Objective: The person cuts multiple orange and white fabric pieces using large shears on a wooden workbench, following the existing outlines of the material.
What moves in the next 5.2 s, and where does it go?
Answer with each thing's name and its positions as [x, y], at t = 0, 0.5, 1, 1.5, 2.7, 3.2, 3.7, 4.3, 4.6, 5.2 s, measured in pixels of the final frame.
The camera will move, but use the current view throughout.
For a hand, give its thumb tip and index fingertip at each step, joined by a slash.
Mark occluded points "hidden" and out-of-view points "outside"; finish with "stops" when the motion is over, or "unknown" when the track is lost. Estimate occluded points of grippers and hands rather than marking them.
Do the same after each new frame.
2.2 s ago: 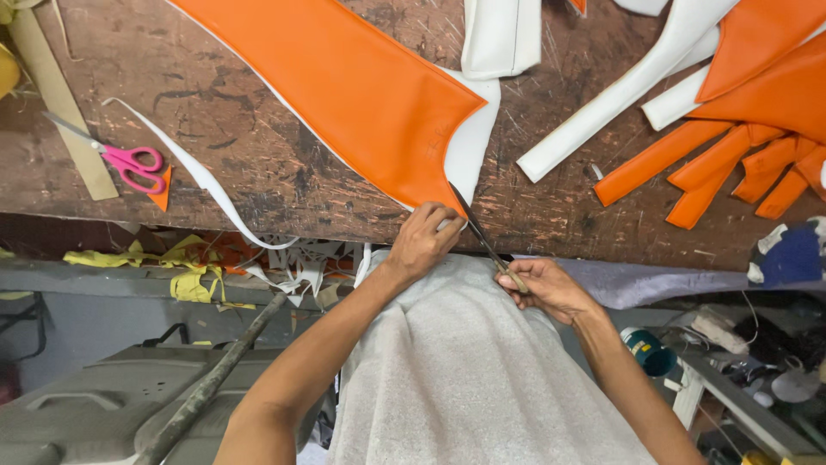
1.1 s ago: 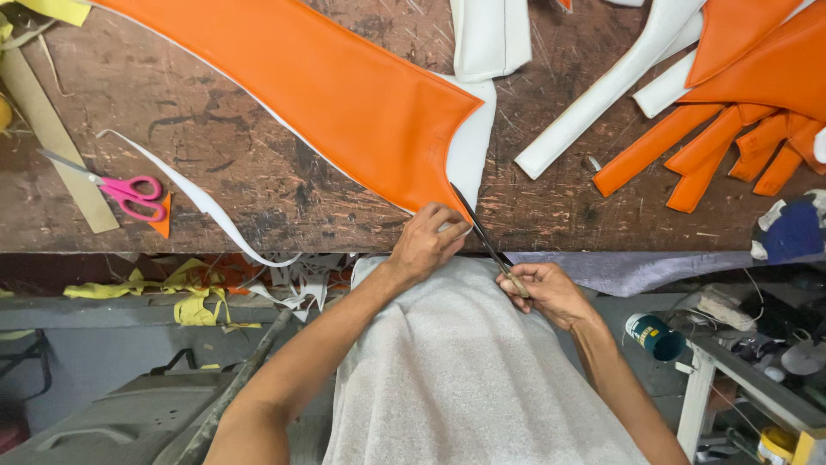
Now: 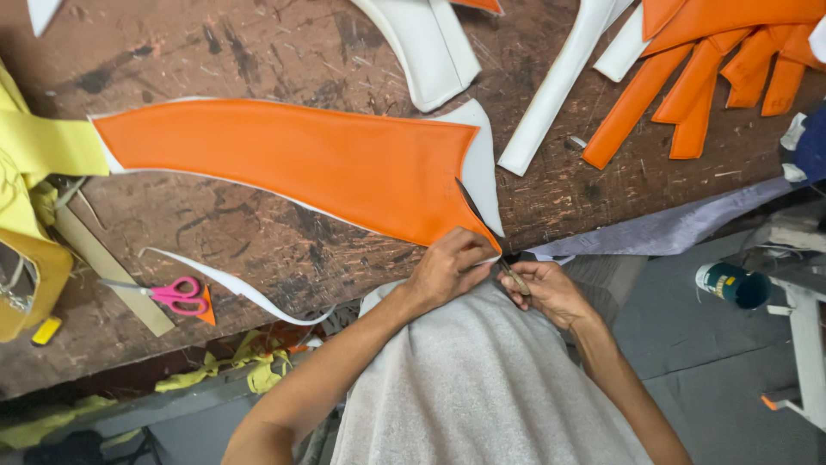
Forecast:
large metal shears: [498, 248] [492, 258] [491, 267] [494, 286] [502, 272] [499, 275] [479, 174] [485, 173] [489, 172] [497, 169]
long curved orange panel with white backing: [316, 158] [329, 161] [334, 161] [341, 170] [344, 173] [352, 185] [360, 195] [364, 198] [363, 201] [373, 218]
left hand: [488, 269]/[493, 251] [487, 263]/[491, 250] [487, 271]/[492, 258] [469, 186]/[468, 112] [453, 159]/[452, 108] [456, 164]/[454, 110] [448, 172]/[460, 109] [457, 171]/[462, 106] [463, 175]/[462, 119] [475, 188]/[477, 130]
right hand: [507, 280]/[500, 279] [497, 282]/[489, 284] [494, 279]/[483, 280] [483, 287]/[478, 285] [491, 268]/[490, 264] [489, 273]/[488, 268] [510, 266]/[506, 260] [512, 255]/[504, 239] [506, 254]/[497, 241] [505, 254]/[495, 244]

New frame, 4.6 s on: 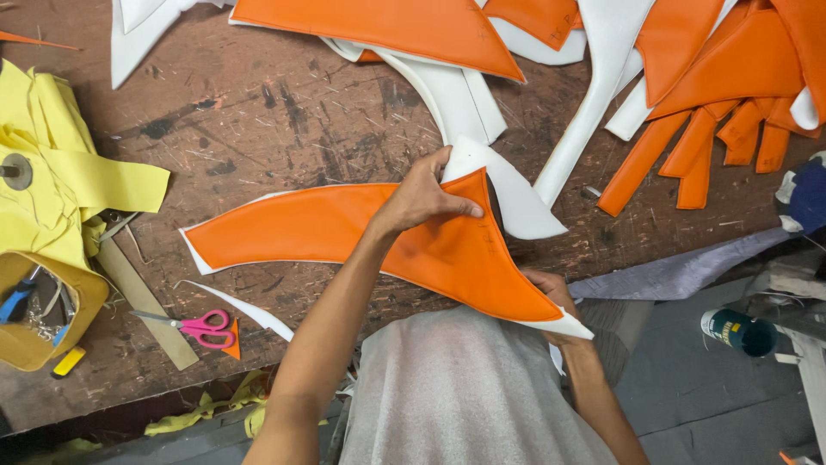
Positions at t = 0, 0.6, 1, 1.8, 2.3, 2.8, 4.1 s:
large metal shears: [497, 213] [505, 210] [503, 213] [515, 237] [556, 170] [508, 198] [523, 268]
long curved orange panel with white backing: [387, 235] [396, 251] [394, 249] [391, 251] [404, 250] [338, 263] [330, 156]
left hand: [480, 214]/[478, 166] [490, 226]/[491, 176] [489, 230]/[493, 178] [495, 242]/[498, 196] [512, 231]/[501, 197] [348, 248]/[340, 202] [403, 253]/[408, 221]
right hand: [514, 289]/[505, 277] [513, 289]/[503, 280] [512, 292]/[504, 285] [514, 289]/[508, 279] [532, 227]/[534, 212] [495, 235]/[501, 219] [536, 306]/[538, 300]

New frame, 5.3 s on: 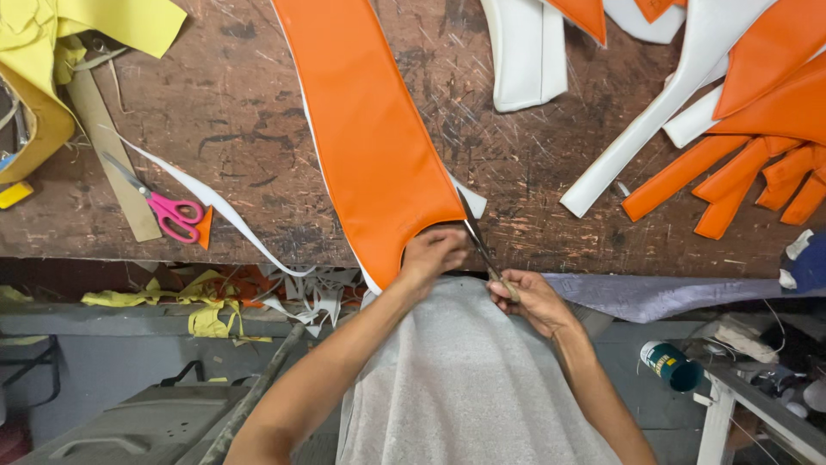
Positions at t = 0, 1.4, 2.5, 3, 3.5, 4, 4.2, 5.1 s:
large metal shears: [481, 248] [478, 246] [479, 248] [476, 243] [473, 233] [464, 202] [457, 194] [445, 185]
long curved orange panel with white backing: [361, 123] [361, 122] [368, 123] [369, 110] [377, 99] [370, 70] [366, 55] [358, 59]
left hand: [460, 235]/[456, 232] [454, 223]/[457, 222] [467, 261]/[458, 254] [455, 241]/[452, 226] [455, 244]/[454, 228] [399, 194]/[402, 172] [406, 202]/[410, 155] [422, 200]/[411, 138]
right hand: [492, 287]/[498, 290] [491, 282]/[488, 287] [490, 284]/[488, 281] [484, 276]/[484, 279] [481, 264]/[481, 265] [476, 236]/[471, 245] [463, 216]/[457, 227] [453, 209]/[448, 222]

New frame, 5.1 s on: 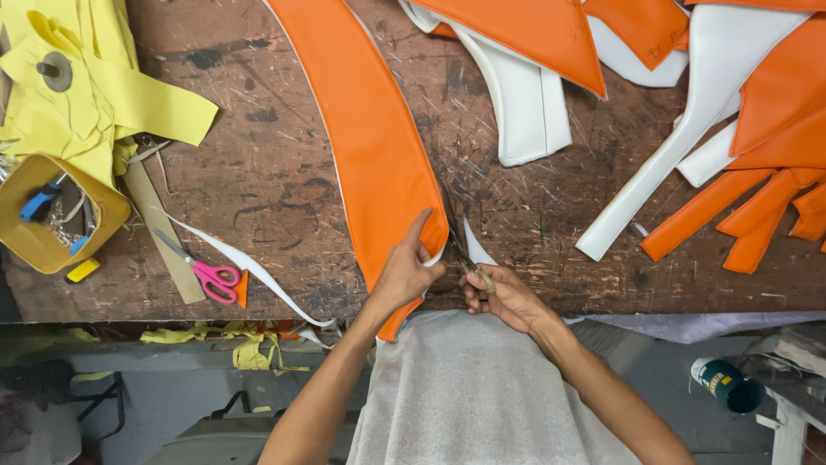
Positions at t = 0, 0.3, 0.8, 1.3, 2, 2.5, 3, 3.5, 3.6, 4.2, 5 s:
large metal shears: [461, 248] [462, 246] [458, 243] [458, 237] [456, 213] [454, 205] [453, 190] [454, 171] [453, 169] [454, 170] [478, 183]
long curved orange panel with white backing: [370, 142] [373, 146] [373, 148] [376, 150] [382, 147] [385, 145] [389, 145] [397, 143] [398, 142] [407, 176] [413, 175]
left hand: [438, 268]/[425, 208] [445, 276]/[430, 212] [443, 282]/[433, 216] [438, 290]/[434, 225] [434, 297]/[441, 231] [433, 299]/[442, 234] [426, 304]/[444, 240] [425, 310]/[450, 248] [424, 310]/[450, 249] [402, 184]/[377, 152] [396, 116]/[390, 77]
right hand: [470, 273]/[466, 283] [470, 275]/[471, 283] [465, 271]/[466, 276] [461, 265]/[464, 269] [459, 244]/[459, 247] [459, 240]/[460, 241] [459, 222]/[460, 226] [463, 211]/[465, 212] [462, 209]/[465, 211] [464, 219]/[466, 215] [488, 240]/[487, 226]

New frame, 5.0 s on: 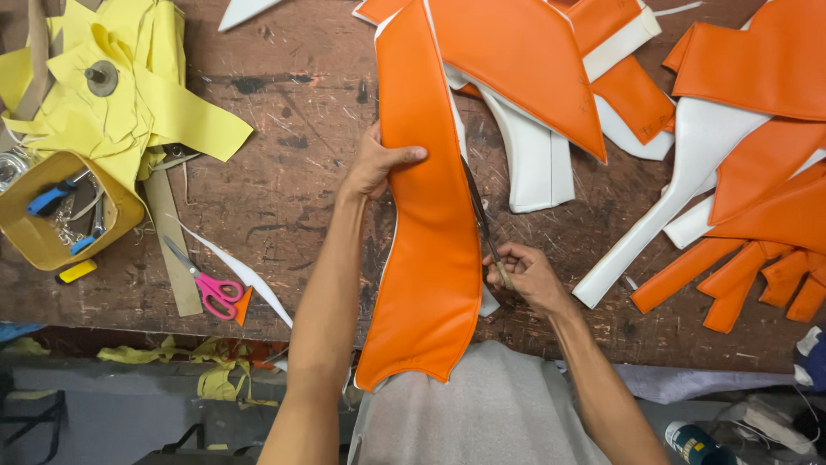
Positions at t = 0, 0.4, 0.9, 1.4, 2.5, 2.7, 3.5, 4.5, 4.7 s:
large metal shears: [484, 222] [494, 215] [504, 211] [513, 211] [528, 204] [537, 201] [543, 205] [554, 202] [556, 203]
long curved orange panel with white backing: [430, 207] [441, 204] [452, 207] [459, 214] [469, 212] [474, 217] [483, 222] [491, 231] [494, 235]
left hand: [422, 153]/[419, 119] [431, 151]/[425, 115] [447, 166]/[441, 127] [458, 182]/[453, 141] [480, 175]/[476, 139] [490, 188]/[484, 153] [499, 195]/[495, 165] [508, 209]/[506, 182] [510, 213]/[508, 186]
right hand: [490, 276]/[489, 262] [497, 266]/[497, 256] [506, 269]/[505, 257] [510, 269]/[511, 257] [523, 269]/[524, 255] [530, 269]/[530, 252] [534, 277]/[533, 252] [542, 266]/[541, 250] [542, 265]/[543, 250]

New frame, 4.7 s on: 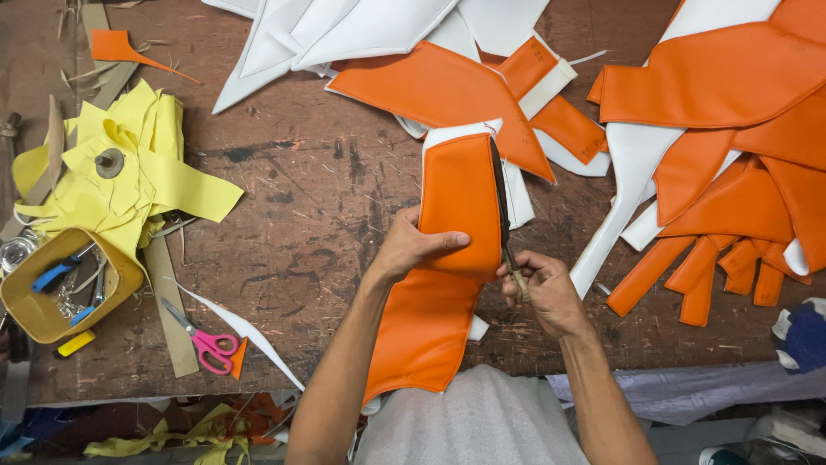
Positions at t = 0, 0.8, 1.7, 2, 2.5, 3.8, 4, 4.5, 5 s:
large metal shears: [505, 230] [493, 228] [509, 222] [514, 223] [524, 273] [522, 278] stops
long curved orange panel with white backing: [454, 261] [435, 253] [440, 270] [439, 274] [413, 287] [400, 298] stops
left hand: [463, 239]/[461, 220] [447, 171]/[446, 154] [471, 201]/[467, 183] [471, 204]/[468, 185] [455, 236]/[467, 192] [453, 261]/[477, 213] [449, 264]/[463, 224] [452, 260]/[456, 240] [461, 266]/[457, 250]
right hand: [502, 284]/[502, 273] [494, 301]/[495, 276] [505, 290]/[503, 273] [508, 285]/[509, 273] [556, 341]/[548, 324] [557, 347]/[555, 333] [556, 350]/[555, 337] [549, 351]/[548, 336] [543, 346]/[541, 329]

